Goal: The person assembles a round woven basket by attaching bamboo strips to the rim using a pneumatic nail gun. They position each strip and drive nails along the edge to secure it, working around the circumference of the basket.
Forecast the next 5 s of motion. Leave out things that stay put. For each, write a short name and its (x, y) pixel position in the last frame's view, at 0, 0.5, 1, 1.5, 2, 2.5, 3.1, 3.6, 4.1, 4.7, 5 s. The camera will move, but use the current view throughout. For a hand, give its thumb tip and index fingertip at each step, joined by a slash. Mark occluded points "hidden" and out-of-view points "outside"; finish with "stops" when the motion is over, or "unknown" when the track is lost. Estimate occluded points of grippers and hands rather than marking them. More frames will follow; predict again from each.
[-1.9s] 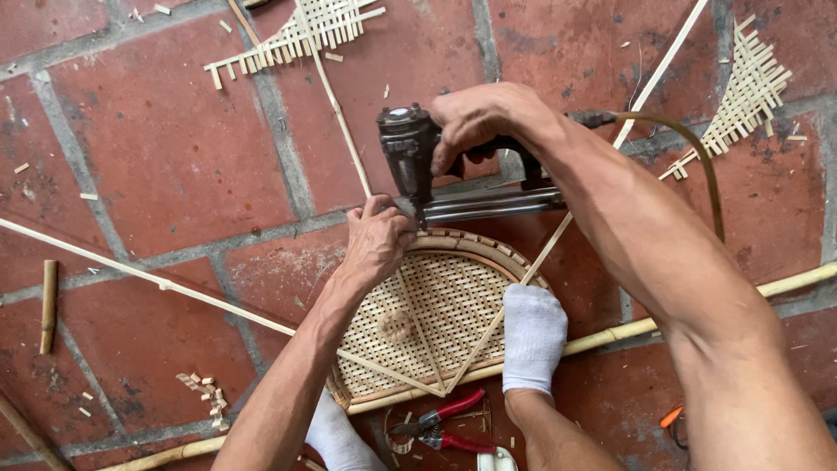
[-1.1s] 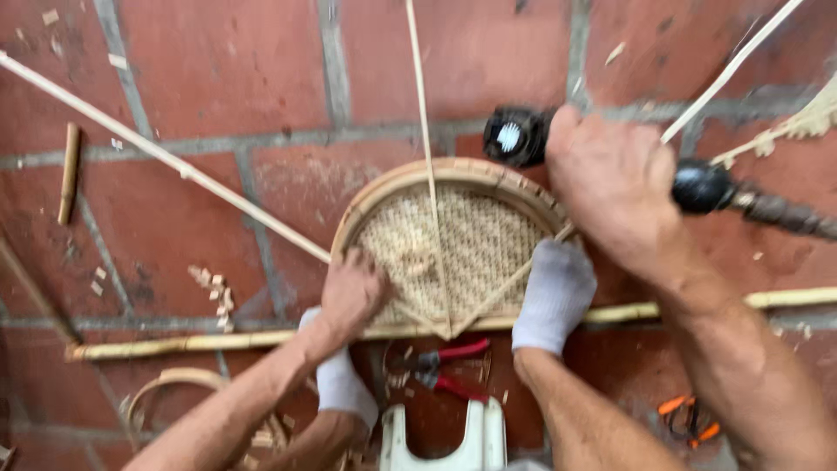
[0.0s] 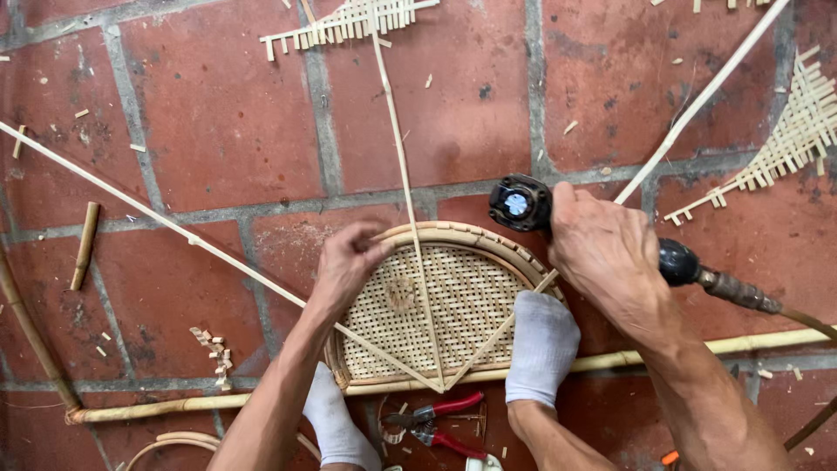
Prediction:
black pneumatic nail gun: (556, 216) (583, 202) (501, 134) (467, 138) (474, 140) (469, 140) (468, 142) (468, 143) (571, 168) (471, 142) (471, 143)
long thin bamboo strip: (399, 144) (411, 138) (417, 140) (412, 120) (411, 121) (412, 123) (410, 123) (407, 106) (400, 131) stops
left hand: (382, 244)/(381, 237) (418, 227)/(420, 218) (426, 220)/(425, 213) (429, 222)/(428, 215) (430, 222)/(430, 216) (430, 223)/(430, 215) (432, 223)/(431, 214) (430, 224)/(431, 214) (423, 218)/(424, 216) (426, 221)/(425, 213) (430, 212)/(430, 214)
right hand: (572, 217)/(575, 214) (586, 215)/(582, 186) (493, 153)/(497, 149) (463, 152)/(477, 149) (468, 155)/(478, 148) (466, 156)/(480, 151) (467, 156)/(480, 151) (466, 157)/(480, 152) (578, 169)/(578, 157) (474, 165)/(470, 142) (475, 167)/(472, 150)

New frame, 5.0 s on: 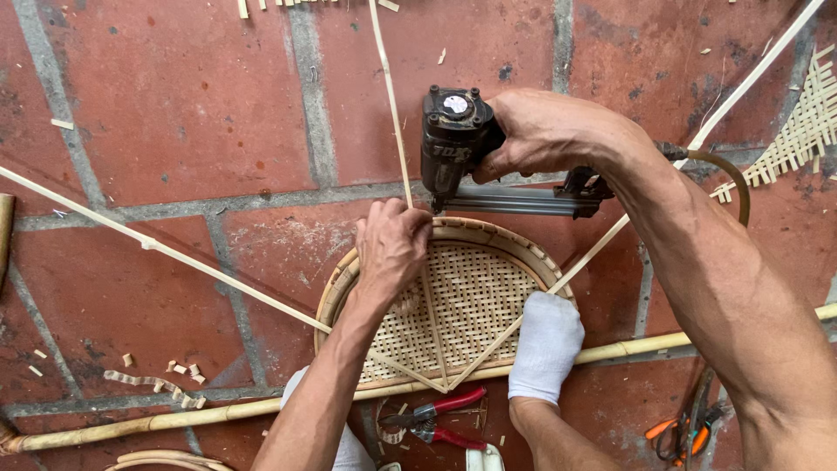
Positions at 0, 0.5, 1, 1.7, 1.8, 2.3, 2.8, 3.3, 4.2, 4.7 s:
black pneumatic nail gun: (481, 147) (544, 170) (526, 224) (537, 200) (543, 197) (549, 221) (514, 255) (525, 273) stops
clear tape strip holding bamboo bits: (404, 301) (408, 308) (412, 315) (399, 315) (396, 309) (392, 295) (402, 311) (402, 343) (376, 338) (372, 356)
left hand: (429, 218)/(427, 219) (412, 284)/(406, 285) (411, 321)/(402, 317) (390, 305)/(386, 304) (387, 295)/(371, 300) (376, 305)/(380, 289) (393, 319)/(402, 313) (395, 345)/(389, 348) (352, 358)/(343, 363) (324, 364)/(327, 367)
right hand: (490, 176)/(483, 155) (570, 164)/(566, 161) (538, 171)/(543, 186) (549, 195)/(552, 185) (557, 198)/(562, 186) (548, 219)/(561, 194) (516, 301)/(518, 252) (408, 347)/(436, 350) (396, 351)/(380, 283) (409, 361)/(431, 358)

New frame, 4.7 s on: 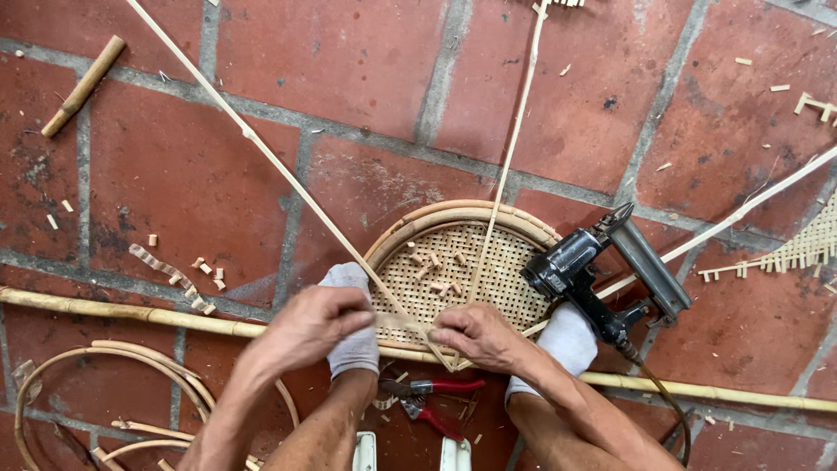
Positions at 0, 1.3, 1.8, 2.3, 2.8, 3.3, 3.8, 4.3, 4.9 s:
long thin bamboo strip: (517, 131) (517, 131) (517, 131) (517, 131) (558, 107) (562, 104) (571, 105) (565, 54) (565, 54)
clear tape strip holding bamboo bits: (402, 322) (648, 143) (647, 99) (646, 83) (548, 214) stops
small bamboo spacer piece: hidden (458, 204) (455, 185) (465, 169) (476, 201) (488, 201) (490, 202) (488, 205) (465, 209)
left hand: (362, 314)/(358, 320) (448, 200)/(454, 195) (451, 183)/(452, 184) (464, 172)/(469, 179) (463, 200)/(465, 193) (478, 204)/(477, 197) (478, 206)/(478, 198) (481, 210)/(480, 203) (460, 225)/(455, 218)
right hand: (434, 337)/(449, 342) (599, 130)/(598, 119) (609, 99)/(604, 97) (567, 122)/(556, 107) (518, 160)/(526, 164) (509, 158)/(523, 167) (505, 157)/(520, 167) (505, 159)/(522, 162) (543, 309)/(576, 264)

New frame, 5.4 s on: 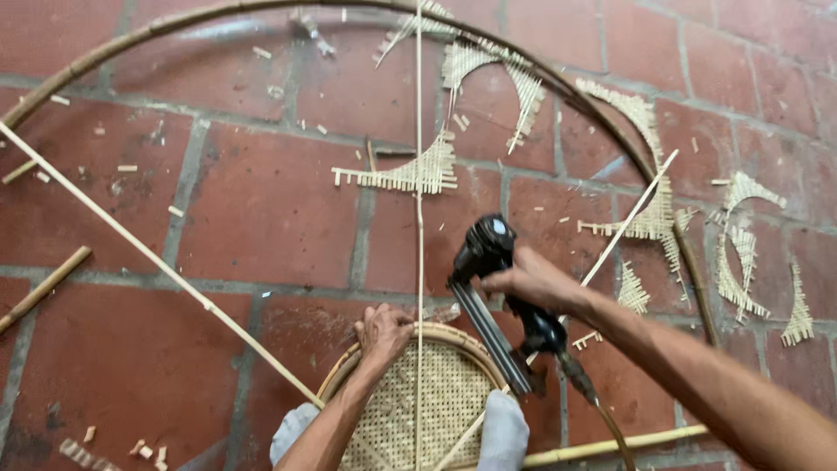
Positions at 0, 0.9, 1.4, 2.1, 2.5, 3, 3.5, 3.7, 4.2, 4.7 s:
black pneumatic nail gun: (500, 285) (459, 283) (464, 285) (458, 282) (464, 276) (475, 274) (467, 278) (457, 278) (442, 287) (435, 284)
left hand: (415, 326)/(411, 324) (424, 325)/(416, 323) (426, 323)/(417, 318) (423, 328)/(419, 325) (419, 328)/(414, 322) (410, 370)/(410, 369) (413, 326)/(410, 323) (412, 327)/(409, 325) stops
right hand: (485, 285)/(486, 283) (418, 262)/(428, 277) (423, 267)/(434, 279) (418, 271)/(429, 280) (428, 267)/(435, 277) (440, 258)/(452, 270) (427, 265)/(439, 274) (419, 266)/(430, 276) (404, 276)/(420, 289) (399, 276)/(414, 288)

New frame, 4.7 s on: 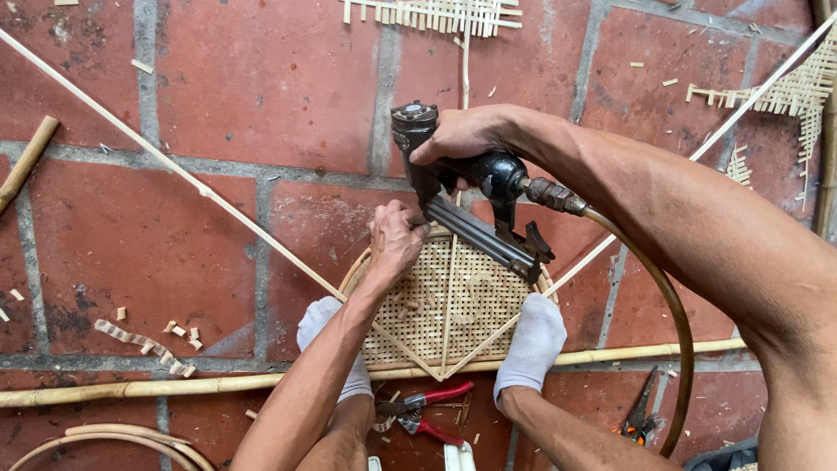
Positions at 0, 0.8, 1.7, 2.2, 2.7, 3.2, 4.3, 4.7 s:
black pneumatic nail gun: (462, 177) (456, 179) (479, 180) (477, 179) (475, 179) (449, 185) (434, 187) (433, 188)
small bamboo spacer piece: hidden hidden (406, 281) (399, 231) (414, 225) (416, 230) (412, 236) (411, 238)
left hand: (426, 228)/(422, 226) (426, 229)/(421, 225) (393, 287)/(392, 291) (400, 233)/(399, 237) (412, 230)/(412, 226) (412, 234)/(411, 227) (407, 236)/(407, 233) (410, 239)/(409, 235)
right hand: (414, 163)/(432, 179) (408, 165)/(425, 175) (432, 166)/(452, 176) (433, 166)/(455, 175) (430, 167)/(456, 176) (397, 173)/(418, 183) (388, 182)/(403, 188) (390, 184)/(405, 188)

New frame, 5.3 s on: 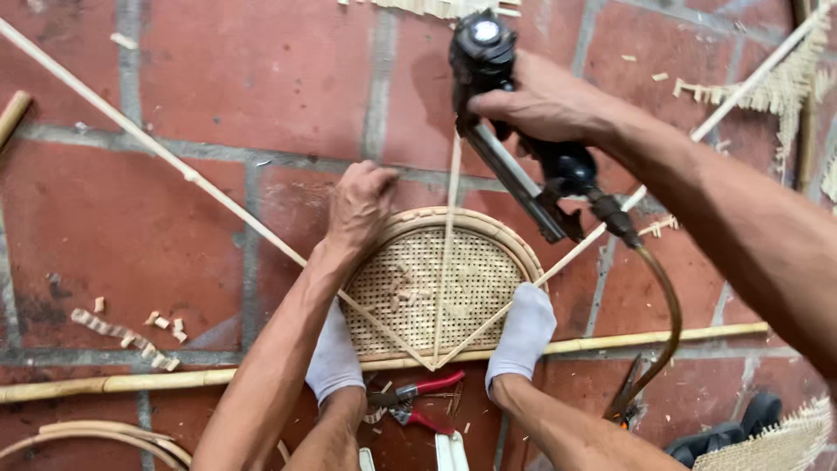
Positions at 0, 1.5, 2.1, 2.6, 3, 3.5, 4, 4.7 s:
black pneumatic nail gun: (521, 131) (583, 198) (415, 175) (410, 184) (412, 179) (410, 178) (463, 143) (477, 155)
small bamboo spacer piece: hidden (403, 214) (396, 222) (396, 225) (395, 225) (396, 225) (386, 218) (386, 218)
left hand: (389, 187)/(392, 183) (398, 222)/(398, 216) (397, 225)/(394, 220) (395, 226)/(393, 220) (393, 225)/(393, 222) (395, 226)/(395, 221) (395, 253)/(401, 259) (391, 244)/(400, 251)
right hand: (478, 113)/(481, 107) (534, 182)/(544, 153) (362, 170)/(386, 175) (358, 177)/(378, 184) (364, 175)/(383, 178) (363, 173)/(384, 176) (412, 138)/(422, 130) (435, 144)/(458, 131)

